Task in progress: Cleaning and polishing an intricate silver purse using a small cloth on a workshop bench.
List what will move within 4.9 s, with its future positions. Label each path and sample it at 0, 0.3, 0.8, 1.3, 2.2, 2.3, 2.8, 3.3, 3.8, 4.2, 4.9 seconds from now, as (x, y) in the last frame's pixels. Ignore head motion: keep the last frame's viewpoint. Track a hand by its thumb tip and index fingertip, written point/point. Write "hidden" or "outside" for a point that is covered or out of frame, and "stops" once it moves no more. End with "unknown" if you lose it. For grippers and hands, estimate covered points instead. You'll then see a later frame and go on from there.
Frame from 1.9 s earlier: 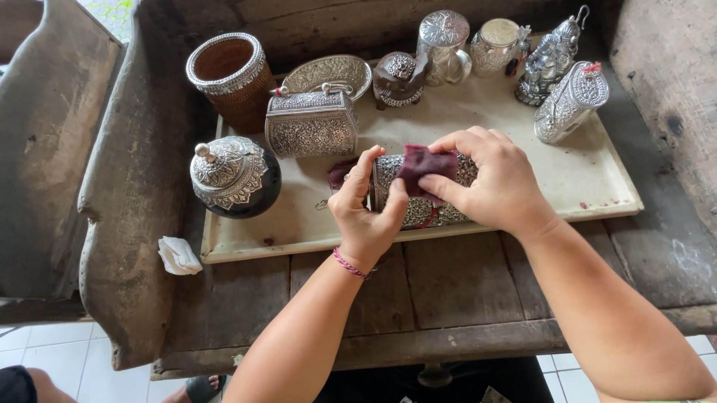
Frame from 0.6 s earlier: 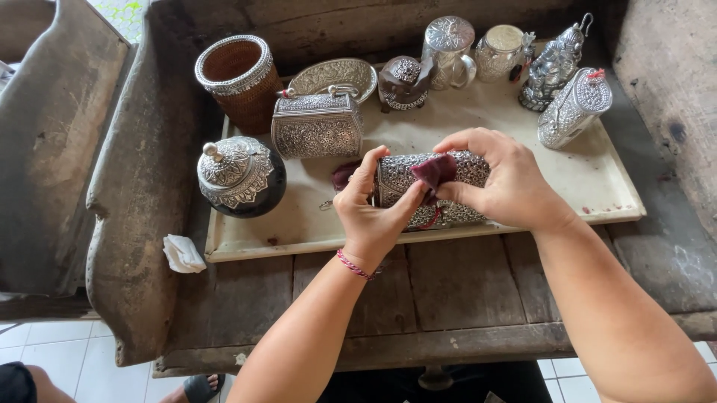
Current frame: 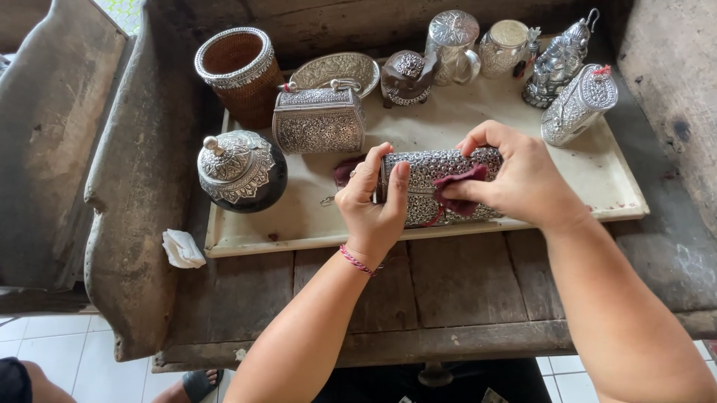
small maroon polishing cloth: (459, 188) (481, 181) (474, 172) (453, 173) (445, 188) (446, 184) (415, 180) (418, 176) (415, 177) (415, 177) (418, 157)
left hand: (403, 165)/(387, 144) (404, 165)/(387, 146) (401, 166)/(385, 147) (406, 167)/(383, 143) (425, 191)/(381, 127) (429, 196)/(382, 128) (402, 180)/(384, 128) (407, 191)/(387, 129) (401, 181)/(385, 135) (401, 178)/(386, 140) (410, 169)/(397, 141)
right hand: (443, 196)/(462, 162) (445, 193)/(460, 154) (466, 175)/(471, 152) (451, 166)/(462, 154) (439, 179)/(453, 154) (440, 169)/(458, 155) (433, 194)/(452, 163) (437, 182)/(456, 139) (433, 183)/(449, 143) (430, 187)/(444, 149) (424, 167)/(444, 148)

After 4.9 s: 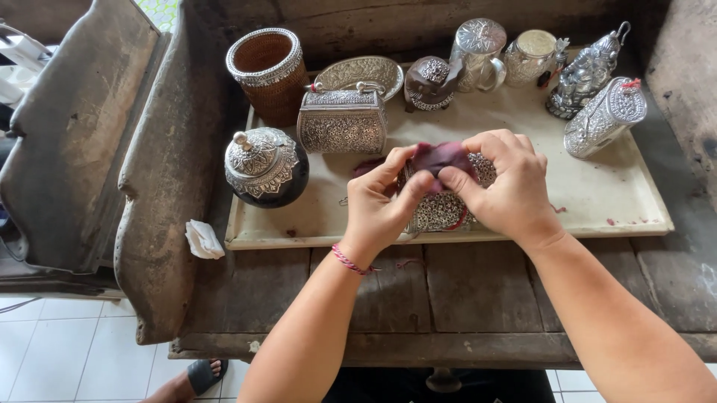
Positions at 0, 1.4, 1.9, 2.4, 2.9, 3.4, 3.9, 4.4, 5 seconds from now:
ornate silver clutch purse with red string tag: (450, 193) (466, 188) (466, 186) (465, 190) stops
small maroon polishing cloth: (439, 162) (490, 171) (500, 171) (512, 164) (483, 173) (485, 166) (481, 164) (474, 175) (477, 184)
small maroon polishing cloth: (366, 169) (366, 169) (366, 169) (366, 169) (366, 169) (366, 169) (366, 169) (366, 169) (378, 179)
left hand: (431, 173)/(419, 146) (434, 209)/(420, 148) (434, 209)/(420, 147) (428, 207)/(407, 139) (438, 178)/(411, 155) (443, 180)/(419, 159) (441, 181)/(419, 161) (435, 207)/(413, 138) (375, 169)/(373, 143)
right hand: (444, 172)/(465, 155) (486, 177)/(513, 123) (494, 179)/(519, 117) (510, 160)/(502, 139) (479, 169)/(496, 153) (475, 159)/(492, 153) (468, 159)/(492, 158) (470, 182)/(493, 152) (478, 191)/(485, 155)

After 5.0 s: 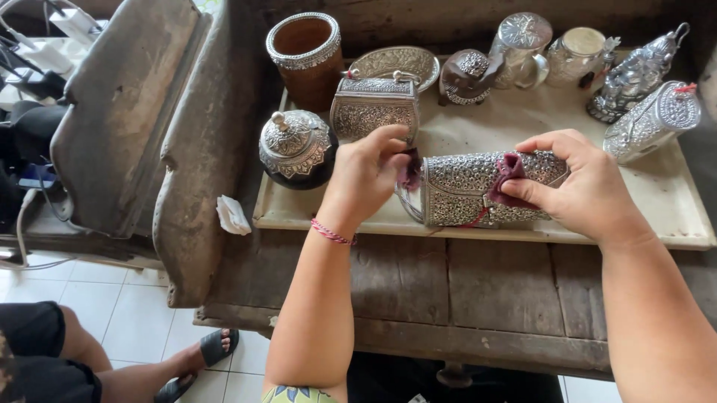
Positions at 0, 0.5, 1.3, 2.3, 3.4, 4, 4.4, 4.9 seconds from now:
small maroon polishing cloth: (509, 181) (507, 178) (509, 172) (493, 172) (493, 166) (518, 177) (504, 168) (506, 175)
small maroon polishing cloth: (408, 169) (407, 155) (455, 174) (442, 173) (442, 174) (433, 167) (441, 174) (443, 175)
left hand: (405, 159)/(406, 133) (408, 148)/(400, 156) (440, 181)/(458, 130) (470, 183)/(435, 165) (468, 186)/(438, 161) (451, 172)/(439, 154) (465, 192)/(426, 130) (448, 175)/(439, 138)
right hand: (508, 188)/(519, 153) (507, 187)/(518, 152) (508, 180)/(517, 148) (484, 173)/(520, 151) (484, 160)/(500, 152) (507, 184)/(511, 154) (494, 173)/(510, 146) (495, 180)/(510, 144)

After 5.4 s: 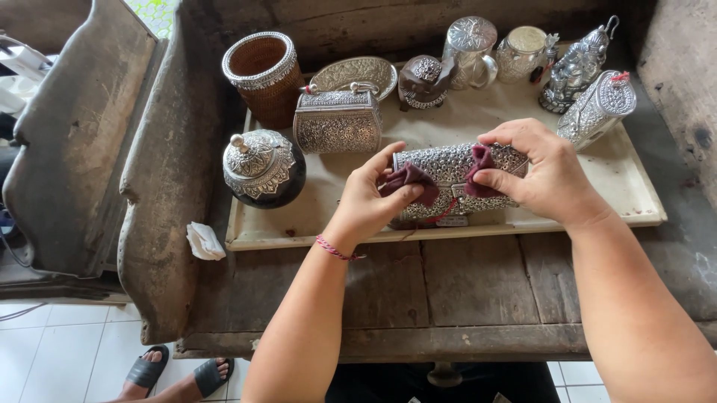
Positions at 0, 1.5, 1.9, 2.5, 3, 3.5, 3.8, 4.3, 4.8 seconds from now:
small maroon polishing cloth: (481, 171) (483, 165) (472, 168) (517, 152) (489, 184) (497, 179) (486, 180) (478, 187) (487, 183)
right hand: (478, 178)/(482, 141) (479, 174)/(489, 142) (462, 175)/(487, 140) (511, 138)/(501, 120) (480, 202)/(497, 128) (491, 190)/(497, 124) (469, 195)/(493, 125) (464, 213)/(487, 123) (474, 187)/(489, 133)

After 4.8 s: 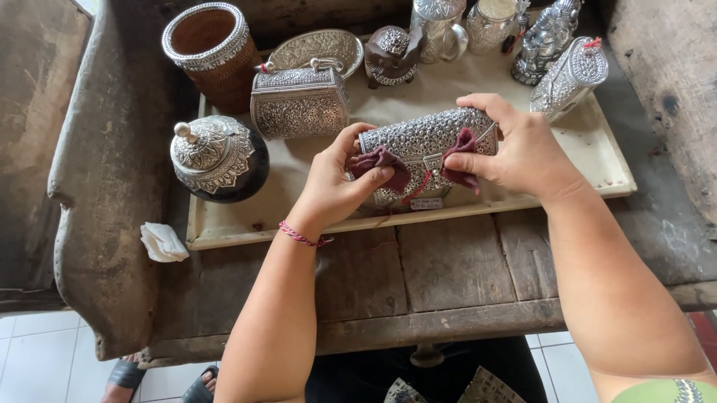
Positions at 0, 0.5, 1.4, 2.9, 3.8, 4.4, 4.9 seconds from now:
small maroon polishing cloth: (460, 160) (435, 162) (450, 146) (406, 149) (373, 144) (376, 140) (381, 171)
small maroon polishing cloth: (380, 168) (381, 166) (382, 175) (383, 181) (395, 193) (393, 194) (374, 189)
left hand: (389, 172)/(378, 135) (388, 171)/(376, 134) (393, 180)/(379, 128) (396, 181)/(382, 130) (397, 196)/(385, 160) (397, 197)/(391, 162) (392, 196)/(378, 146)
right hand: (447, 165)/(461, 106) (417, 177)/(422, 150) (435, 168)/(451, 145) (413, 155)/(441, 137) (381, 147)/(380, 143) (377, 151)/(379, 149) (382, 178)/(395, 140)

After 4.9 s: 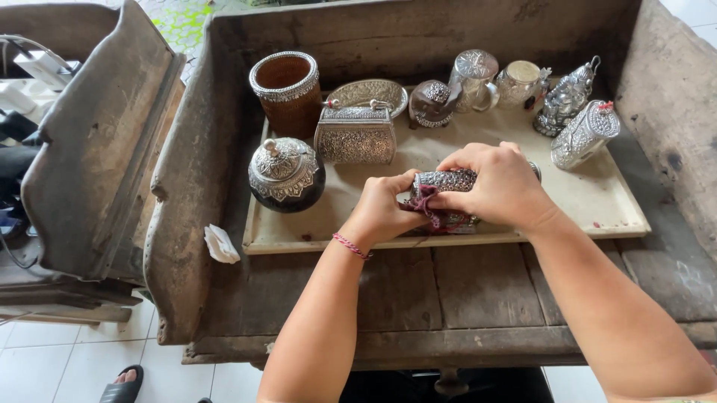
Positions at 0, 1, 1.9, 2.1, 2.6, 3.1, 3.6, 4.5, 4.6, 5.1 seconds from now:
small maroon polishing cloth: (427, 196) (479, 179) (499, 180) (479, 171) (481, 172) (512, 170) (527, 170) (530, 190) (517, 192) (511, 197)
small maroon polishing cloth: (419, 212) (428, 212) (426, 213) (434, 218) (432, 216) (430, 217) (431, 217) (431, 218) (428, 216) (428, 211)
left hand: (437, 218)/(424, 175) (440, 217)/(429, 175) (439, 216)/(435, 175) (442, 221)/(441, 185) (442, 216)/(447, 183) (441, 220)/(436, 178) stops
right hand: (429, 201)/(440, 171) (476, 188)/(488, 170) (503, 182)/(498, 168) (472, 179)/(488, 177) (473, 182)/(488, 176) (495, 186)/(501, 172) (505, 185)/(509, 173) (524, 195)/(517, 163) (512, 197)/(510, 162) (503, 194)/(502, 165)

